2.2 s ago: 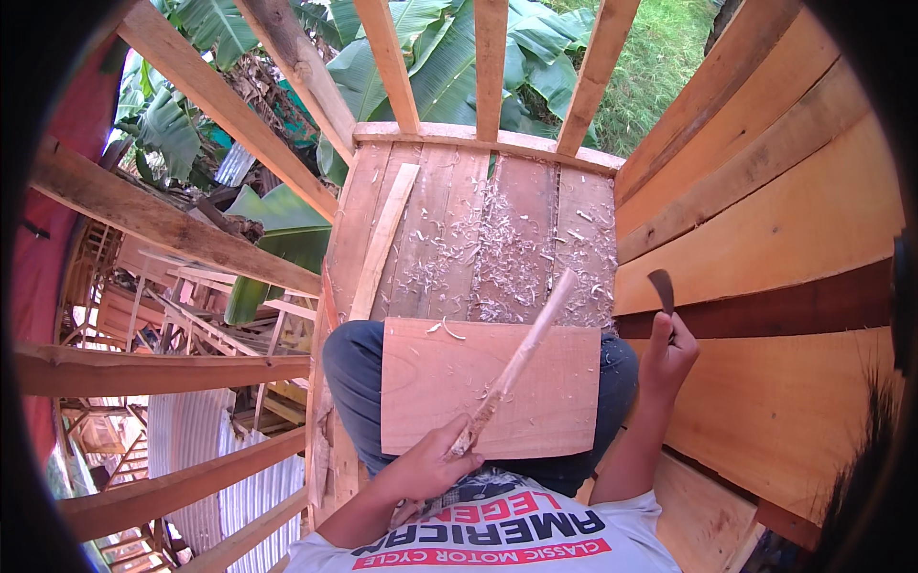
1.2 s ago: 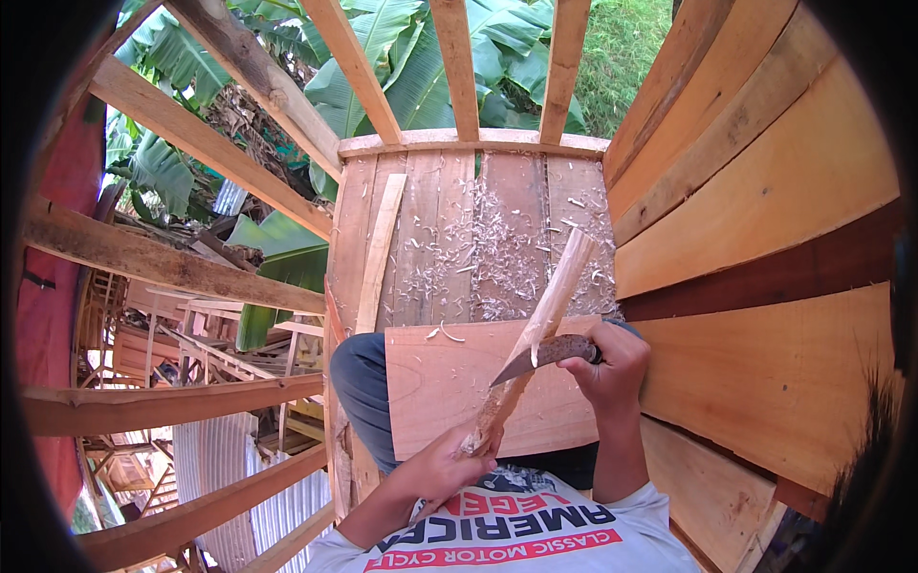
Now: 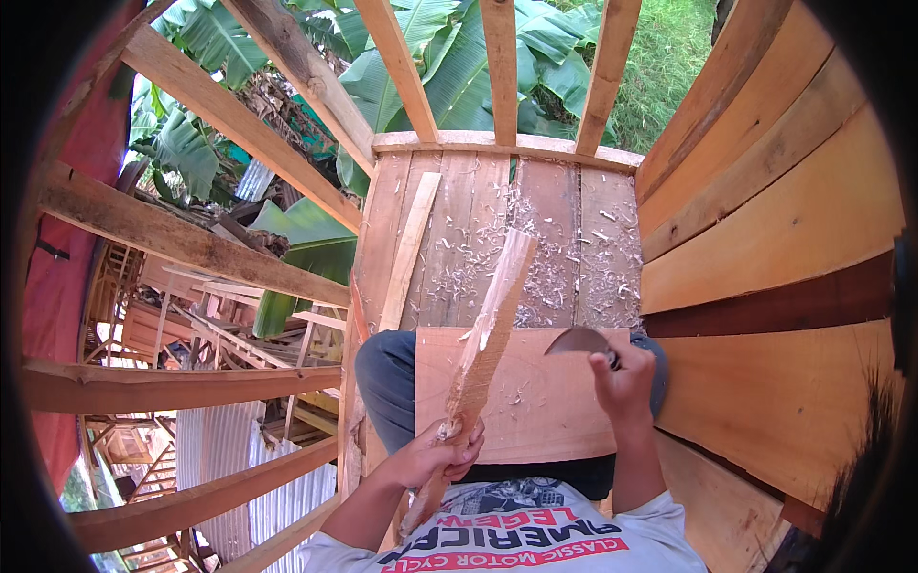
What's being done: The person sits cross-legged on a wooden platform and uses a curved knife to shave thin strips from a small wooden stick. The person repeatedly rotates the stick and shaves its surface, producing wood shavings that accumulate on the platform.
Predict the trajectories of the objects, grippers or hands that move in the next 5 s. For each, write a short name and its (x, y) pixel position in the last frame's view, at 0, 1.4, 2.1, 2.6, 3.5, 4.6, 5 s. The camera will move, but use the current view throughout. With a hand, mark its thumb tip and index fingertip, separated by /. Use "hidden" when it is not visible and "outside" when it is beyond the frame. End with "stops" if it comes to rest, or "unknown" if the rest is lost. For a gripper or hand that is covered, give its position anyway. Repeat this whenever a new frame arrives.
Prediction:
carved wooden stick: (483, 348) (535, 353) (527, 362) (531, 371) (501, 337) (513, 343) (533, 392)
curved knife: (592, 342) (575, 349) (562, 357) (550, 378) (565, 365) (549, 377) (626, 298)
left hand: (471, 454)/(469, 442) (494, 457)/(492, 437) (489, 466)/(486, 444) (488, 465)/(484, 452) (477, 421)/(448, 389) (480, 425)/(445, 395) (486, 460)/(460, 432)
right hand: (584, 352)/(608, 364) (573, 353)/(607, 354) (562, 361)/(598, 365) (542, 392)/(584, 384) (560, 378)/(577, 386) (548, 391)/(584, 390) (621, 314)/(641, 341)

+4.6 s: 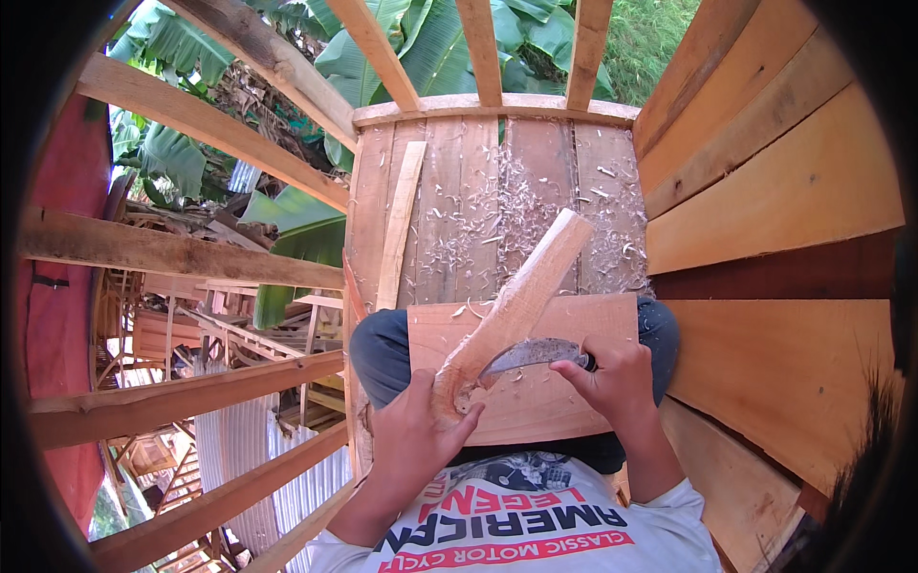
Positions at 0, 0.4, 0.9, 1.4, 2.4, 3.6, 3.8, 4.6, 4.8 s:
carved wooden stick: (508, 318) (533, 368) (497, 334) (505, 334) (507, 340) (516, 374) (476, 354) (463, 331) (485, 331)
curved knife: (549, 351) (629, 261) (535, 352) (545, 359) (557, 358) (608, 277) (645, 278) (555, 359) (527, 377)
left hand: (478, 409)/(438, 379) (488, 444)/(459, 415) (473, 425)/(438, 397) (474, 427)/(442, 396) (483, 433)/(446, 405) (475, 455)/(448, 425) (459, 445)/(427, 419) (456, 431)/(426, 401) (467, 436)/(439, 400)
right hand: (549, 367)/(589, 363) (624, 280)/(648, 307) (545, 358)/(581, 357) (542, 375)/(585, 370) (553, 373)/(602, 360) (602, 293)/(632, 318) (638, 292)/(657, 321) (552, 372)/(593, 369) (524, 397)/(575, 385)

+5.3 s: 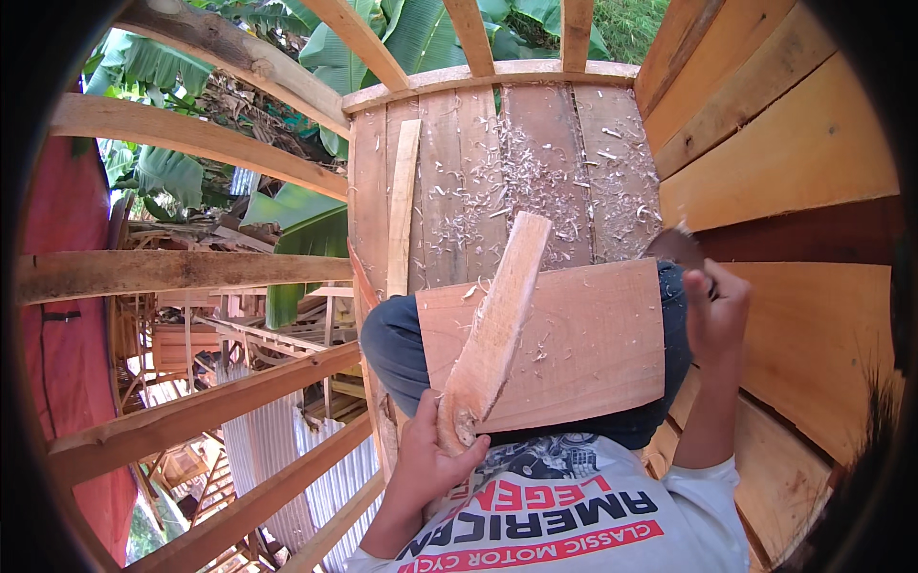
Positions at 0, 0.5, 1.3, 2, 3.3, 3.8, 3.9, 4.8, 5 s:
carved wooden stick: (496, 331) (558, 350) (533, 317) (535, 321) (531, 296) (501, 279) (512, 275) (512, 301) (517, 283)
curved knife: (687, 255) (703, 235) (568, 367) (572, 364) (585, 332) (611, 334) (581, 352) (678, 259) (621, 308)
left hand: (488, 440)/(457, 405) (521, 455)/(493, 417) (494, 423)/(462, 390) (496, 412)/(460, 384) (500, 402)/(466, 372) (490, 393)/(456, 360) (496, 396)/(465, 359) (490, 406)/(456, 378) (500, 399)/(453, 363)
right hand: (676, 272)/(696, 297) (680, 257)/(702, 285) (568, 382)/(619, 371) (571, 379)/(618, 373) (585, 348)/(635, 340) (606, 348)/(648, 348) (577, 367)/(623, 359) (676, 277)/(693, 307) (613, 326)/(633, 342)

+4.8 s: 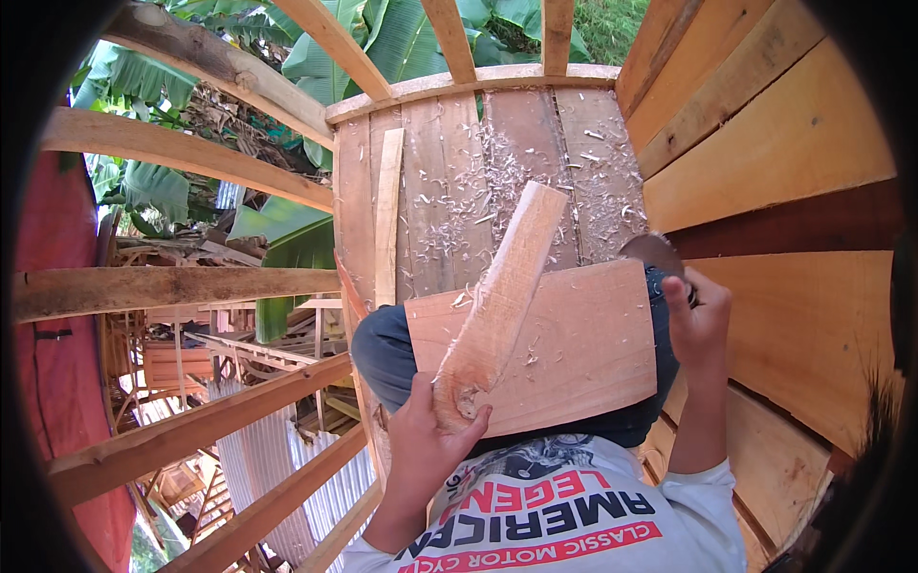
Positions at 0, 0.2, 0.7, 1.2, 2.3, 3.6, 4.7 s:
carved wooden stick: (499, 307) (503, 289) (542, 284) (549, 276) (463, 310) (482, 336) (497, 343)
curved knife: (663, 256) (607, 308) (603, 316) (608, 307) (590, 305) (639, 279) (643, 252)
left hand: (483, 412)/(447, 386) (492, 404)/(443, 371) (523, 405)/(466, 365) (536, 405)/(495, 353) (453, 412)/(413, 387) (465, 435)/(439, 406) (483, 442)/(455, 414)
right hand: (661, 275)/(680, 303) (600, 326)/(622, 341) (585, 330)/(593, 353) (605, 323)/(597, 360) (581, 326)/(624, 320) (635, 298)/(666, 313) (632, 272)/(653, 291)

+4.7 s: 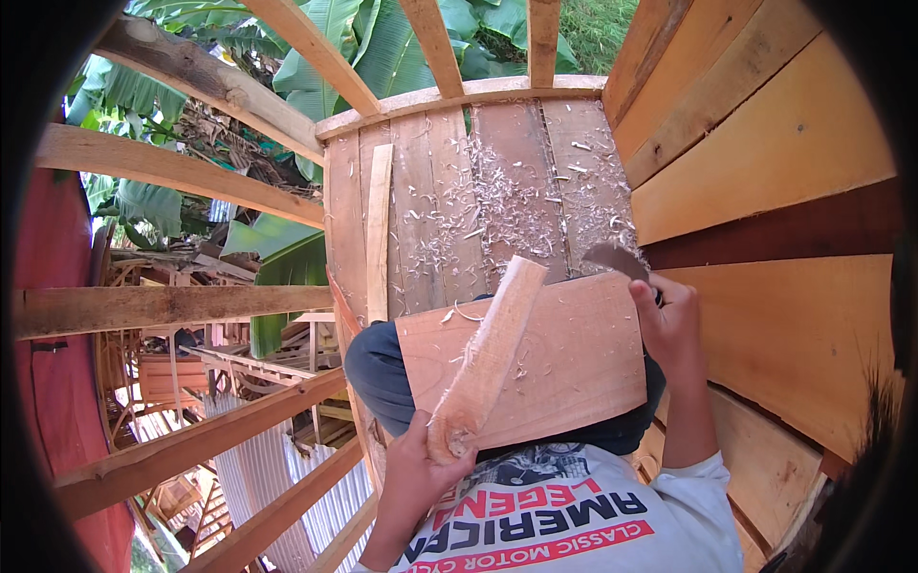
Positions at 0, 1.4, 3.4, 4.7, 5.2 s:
carved wooden stick: (486, 358) (489, 366) (507, 363) (537, 348) (513, 342)
curved knife: (628, 265) (563, 340) (571, 338) (614, 260) (609, 288)
left hand: (475, 456)/(447, 428) (475, 459)/(451, 431) (477, 457)/(451, 439) (512, 426)/(489, 412) (504, 429)/(501, 422)
right hand: (617, 285)/(639, 302) (570, 350)/(609, 348) (573, 350)/(615, 345) (562, 316)/(556, 328) (599, 310)/(575, 327)

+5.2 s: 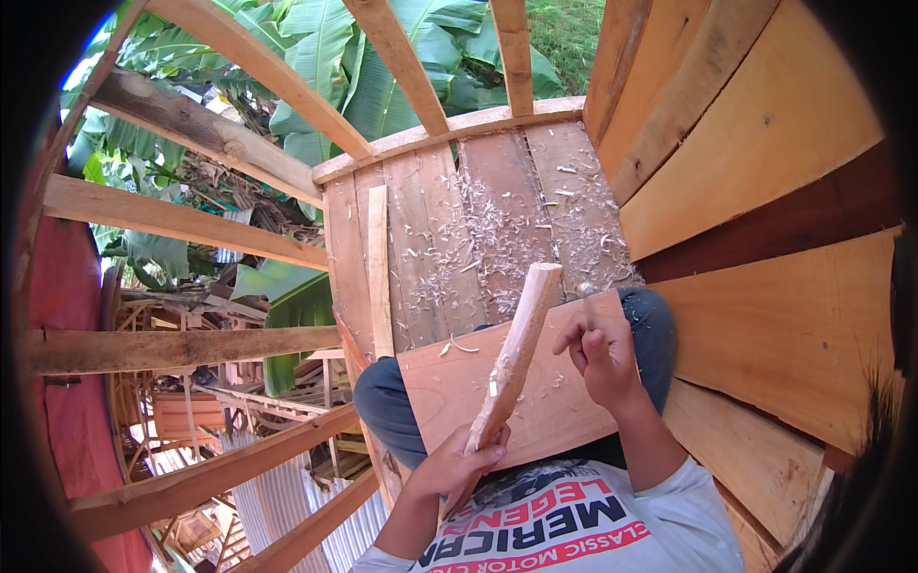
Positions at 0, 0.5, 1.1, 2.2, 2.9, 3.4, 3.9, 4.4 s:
carved wooden stick: (509, 370) (547, 421) (496, 385) (563, 434) (525, 393) (512, 389) (553, 427) (459, 340)
curved knife: (590, 312) (657, 231) (541, 342) (657, 217) (672, 282) (564, 368) (654, 216) (602, 323)
left hand: (505, 451)/(503, 445) (505, 504)/(501, 489) (494, 490)/(493, 478) (525, 514)/(522, 498) (508, 482)/(502, 474) (496, 484)/(495, 466) (508, 504)/(509, 485) (491, 440)/(445, 419)
right hand: (579, 335)/(563, 352) (644, 247)/(654, 280) (544, 338)/(594, 331) (655, 229)/(665, 271) (653, 296)/(666, 319) (562, 377)/(607, 358) (641, 246)/(656, 281) (595, 335)/(622, 355)

